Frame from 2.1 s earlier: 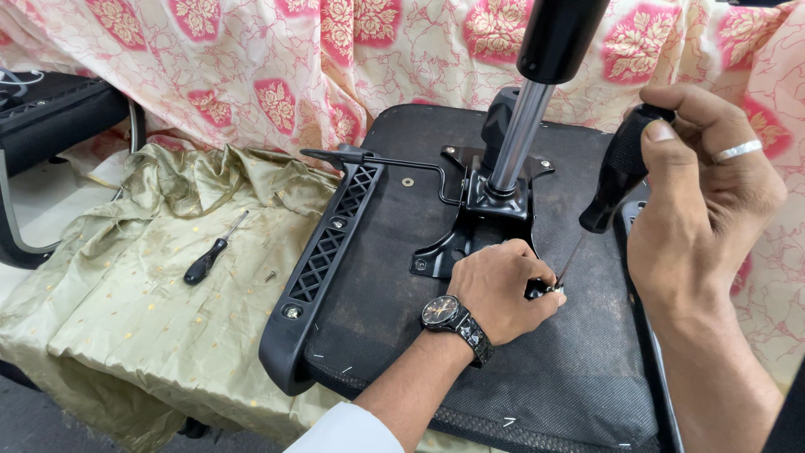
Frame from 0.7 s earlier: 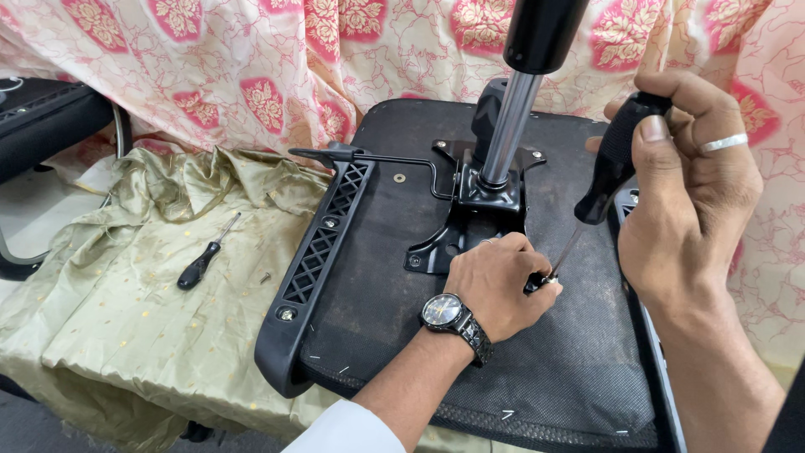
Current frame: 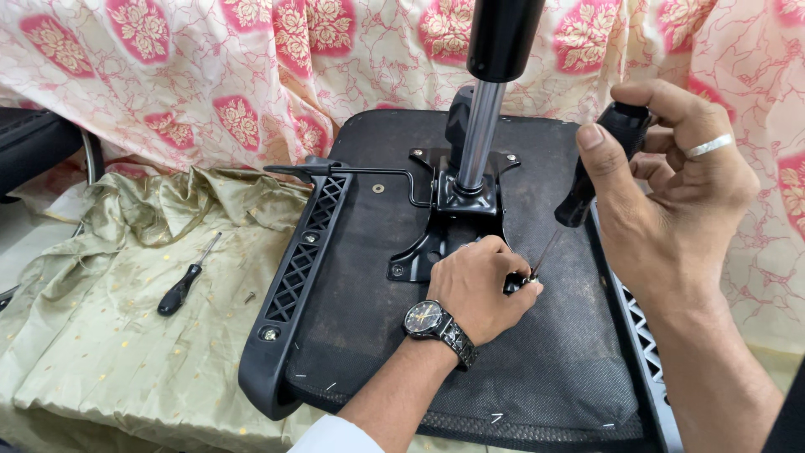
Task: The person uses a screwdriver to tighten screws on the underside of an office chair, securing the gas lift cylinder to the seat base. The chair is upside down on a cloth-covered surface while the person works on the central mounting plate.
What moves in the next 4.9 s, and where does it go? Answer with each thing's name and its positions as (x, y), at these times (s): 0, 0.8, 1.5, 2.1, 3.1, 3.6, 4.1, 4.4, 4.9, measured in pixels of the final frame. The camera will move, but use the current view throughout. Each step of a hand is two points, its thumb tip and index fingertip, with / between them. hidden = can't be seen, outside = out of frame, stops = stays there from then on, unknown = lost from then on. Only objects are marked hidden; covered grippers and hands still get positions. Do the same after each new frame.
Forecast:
right hand: (594, 131)/(622, 95) (597, 128)/(612, 97) (607, 109)/(616, 79) (588, 127)/(620, 87) (588, 131)/(622, 95) (592, 136)/(629, 89) (579, 141)/(618, 96) (602, 126)/(624, 84) (611, 118)/(632, 93)

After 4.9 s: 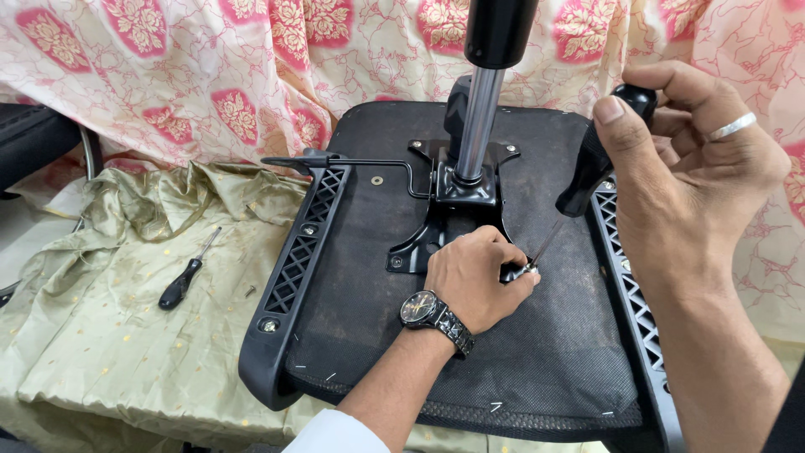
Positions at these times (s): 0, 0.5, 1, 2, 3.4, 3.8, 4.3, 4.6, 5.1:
large black-handled screwdriver: (584, 177) (579, 177) (575, 177) (587, 175) (573, 175) (571, 178) (564, 177) (559, 179) (568, 173)
right hand: (609, 103)/(631, 76) (595, 112)/(622, 75) (626, 102)/(618, 83) (622, 112)/(634, 74) (614, 104)/(611, 83) (575, 122)/(599, 82) (574, 116)/(589, 84) (559, 131)/(582, 88) (595, 108)/(594, 74)

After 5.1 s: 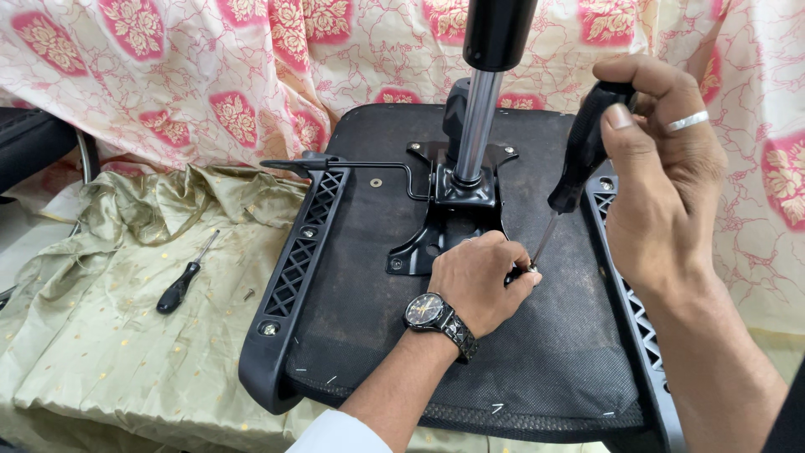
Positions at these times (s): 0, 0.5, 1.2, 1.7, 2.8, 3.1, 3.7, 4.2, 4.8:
large black-handled screwdriver: (575, 174) (587, 173) (583, 172) (590, 174) (600, 171) (594, 171) (596, 173) (598, 171) (589, 173)
right hand: (603, 108)/(602, 74) (613, 108)/(626, 62) (630, 96)/(616, 68) (608, 106)/(628, 65) (642, 109)/(651, 72) (634, 105)/(647, 69) (619, 109)/(644, 78) (657, 106)/(649, 77) (612, 107)/(628, 68)

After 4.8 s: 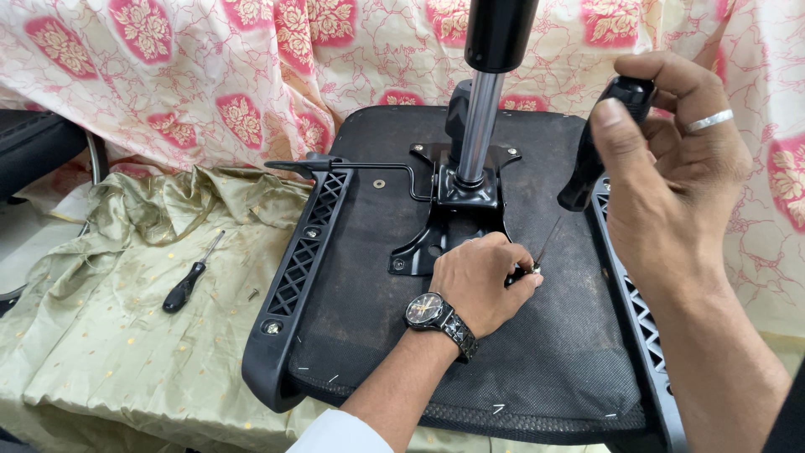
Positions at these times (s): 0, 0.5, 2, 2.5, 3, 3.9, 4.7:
large black-handled screwdriver: (586, 174) (582, 173) (591, 156) (629, 154) (629, 152) (614, 160) (591, 176)
right hand: (608, 108)/(623, 70) (589, 117)/(623, 77) (605, 111)/(649, 62) (652, 121)/(700, 69) (659, 130)/(702, 71) (639, 117)/(693, 65) (615, 103)/(648, 79)

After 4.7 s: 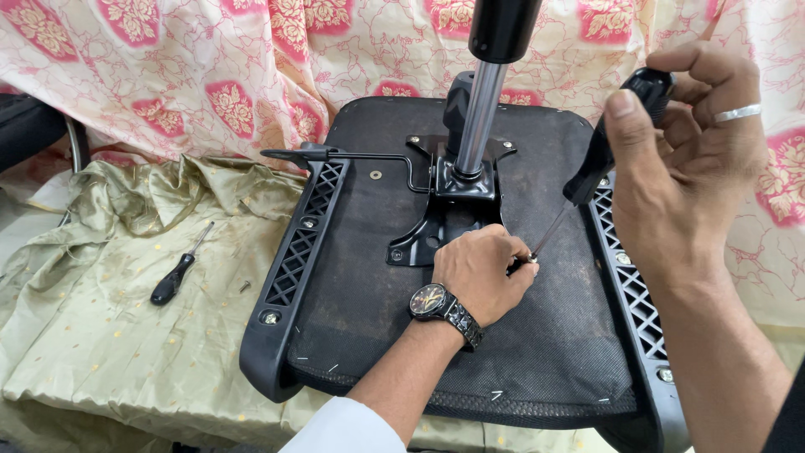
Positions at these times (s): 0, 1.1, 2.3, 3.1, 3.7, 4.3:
large black-handled screwdriver: (595, 165) (549, 166) (578, 161) (581, 162) (584, 167) (570, 170)
right hand: (622, 92)/(654, 69) (559, 101)/(587, 59) (618, 100)/(619, 63) (631, 93)/(634, 59) (602, 127)/(635, 83) (608, 109)/(613, 65)

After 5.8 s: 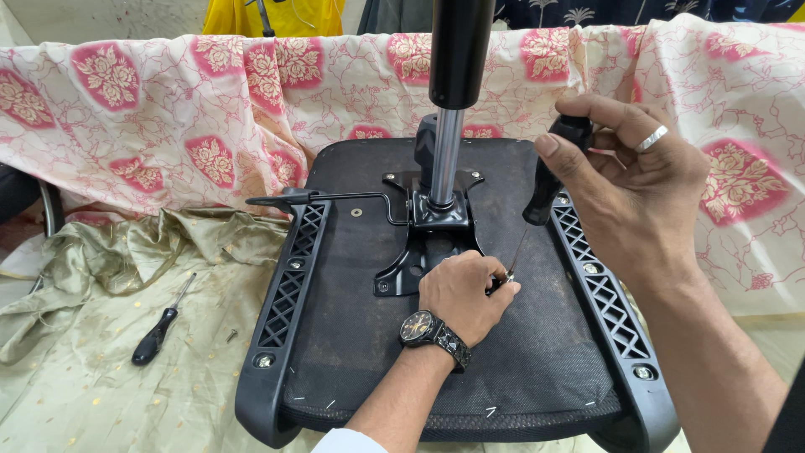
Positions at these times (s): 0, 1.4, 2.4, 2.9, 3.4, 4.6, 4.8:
large black-handled screwdriver: (546, 190) (558, 184) (556, 185) (554, 186) (555, 186) (602, 164) (585, 181)
silver screw: (509, 277) (513, 275) (515, 275) (516, 273) (516, 274) (502, 255) (497, 251)
left hand: (516, 287)/(500, 282) (515, 285)/(504, 279) (518, 283)/(506, 279) (516, 283)/(507, 277) (515, 283)/(506, 277) (505, 263)/(495, 263) (499, 260)/(493, 259)
right hand: (552, 147)/(565, 110) (558, 131)/(584, 90) (600, 136)/(595, 108) (566, 126)/(585, 98) (566, 134)/(587, 100) (621, 130)/(667, 83) (602, 133)/(639, 89)

